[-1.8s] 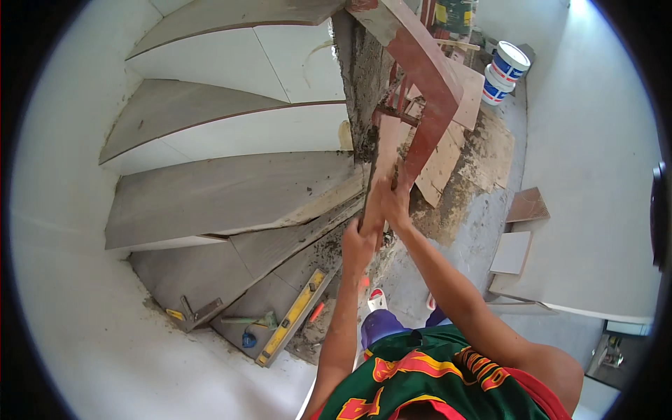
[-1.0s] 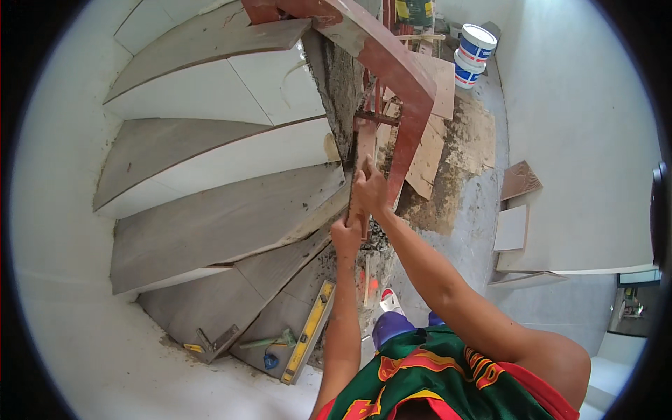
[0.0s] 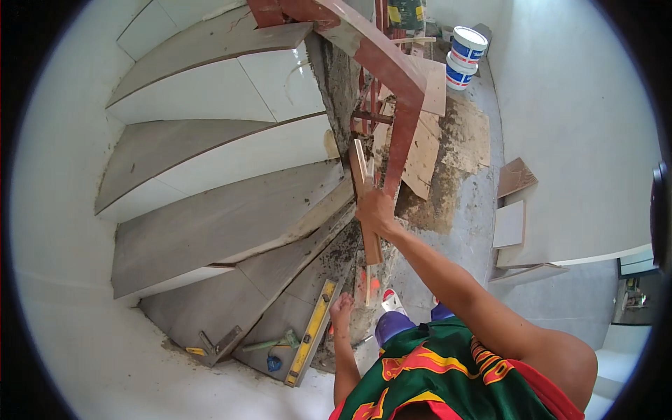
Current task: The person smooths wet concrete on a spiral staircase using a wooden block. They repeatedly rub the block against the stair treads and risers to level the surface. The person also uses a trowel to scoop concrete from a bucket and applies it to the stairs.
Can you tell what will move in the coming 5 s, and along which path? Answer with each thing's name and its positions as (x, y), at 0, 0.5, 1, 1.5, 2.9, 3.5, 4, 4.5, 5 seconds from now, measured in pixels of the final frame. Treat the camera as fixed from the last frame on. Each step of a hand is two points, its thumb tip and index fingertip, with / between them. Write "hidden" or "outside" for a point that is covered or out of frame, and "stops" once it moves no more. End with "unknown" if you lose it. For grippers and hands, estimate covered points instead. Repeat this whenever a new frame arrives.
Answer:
long wooden block: (365, 202) (352, 163) (346, 163) (345, 160) (323, 142) (326, 134) (370, 186) (337, 183) (330, 188)
left hand: (347, 297)/(345, 293) (340, 348)/(343, 350) (340, 364)/(344, 363) (340, 361)/(343, 361) (338, 361)/(338, 360) (335, 359)/(336, 358) (344, 346)/(345, 345) (346, 312)/(343, 311) (263, 214)/(246, 210)
right hand: (362, 202)/(374, 178) (351, 151)/(355, 158) (347, 157)/(349, 156) (342, 156)/(344, 156) (330, 125)/(341, 123) (324, 116)/(340, 111) (373, 211)/(381, 195) (355, 201)/(352, 184) (346, 204)/(344, 194)

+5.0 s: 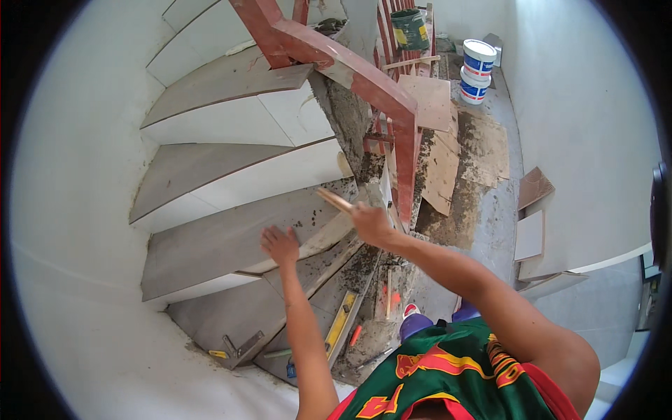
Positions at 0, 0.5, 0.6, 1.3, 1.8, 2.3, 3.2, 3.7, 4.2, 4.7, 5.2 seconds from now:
long wooden block: (344, 206) (383, 209) (385, 219) (476, 179) (489, 151) (531, 118) (529, 161) hidden hidden hidden hidden
rectangular metal plastering trowel: hidden hidden hidden hidden hidden hidden (481, 79) (481, 79) (481, 79) (479, 81) (469, 66)
small trowel with black and yellow handle: hidden hidden hidden hidden hidden hidden (489, 81) (489, 81) (489, 81) (490, 77) (480, 69)
left hand: (287, 230)/(271, 227) (372, 223)/(375, 207) (364, 218)/(374, 202) (429, 221)/(422, 217) (497, 170)/(481, 161) (472, 165)/(466, 167) (484, 113)/(472, 116) (486, 37)/(485, 35) (482, 56)/(481, 57) (480, 81)/(477, 83) (465, 65)/(467, 67)
right hand: (359, 220)/(357, 211) (396, 234)/(398, 218) (403, 245)/(403, 229) (485, 188)/(485, 181) (488, 158)/(489, 161) (534, 118)/(536, 120) (534, 160)/(534, 167) (528, 91)/(528, 94) (496, 77)/(498, 81) (489, 76)/(492, 79) (483, 68)/(484, 70)

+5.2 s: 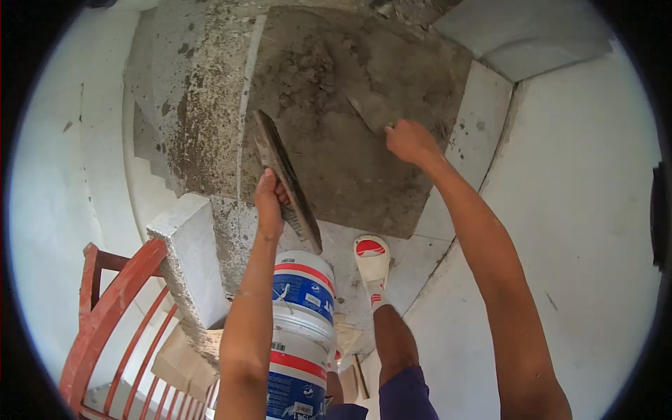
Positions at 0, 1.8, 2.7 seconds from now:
rectangular metal plastering trowel: (288, 182) (253, 194) (276, 181)
small trowel with black and yellow handle: (376, 121) (399, 94) (332, 149)
left hand: (271, 168)/(283, 174) (240, 198)/(252, 190) (262, 172)/(279, 157)
right hand: (392, 125)/(402, 122) (406, 123)/(420, 124) (338, 211)/(348, 207)

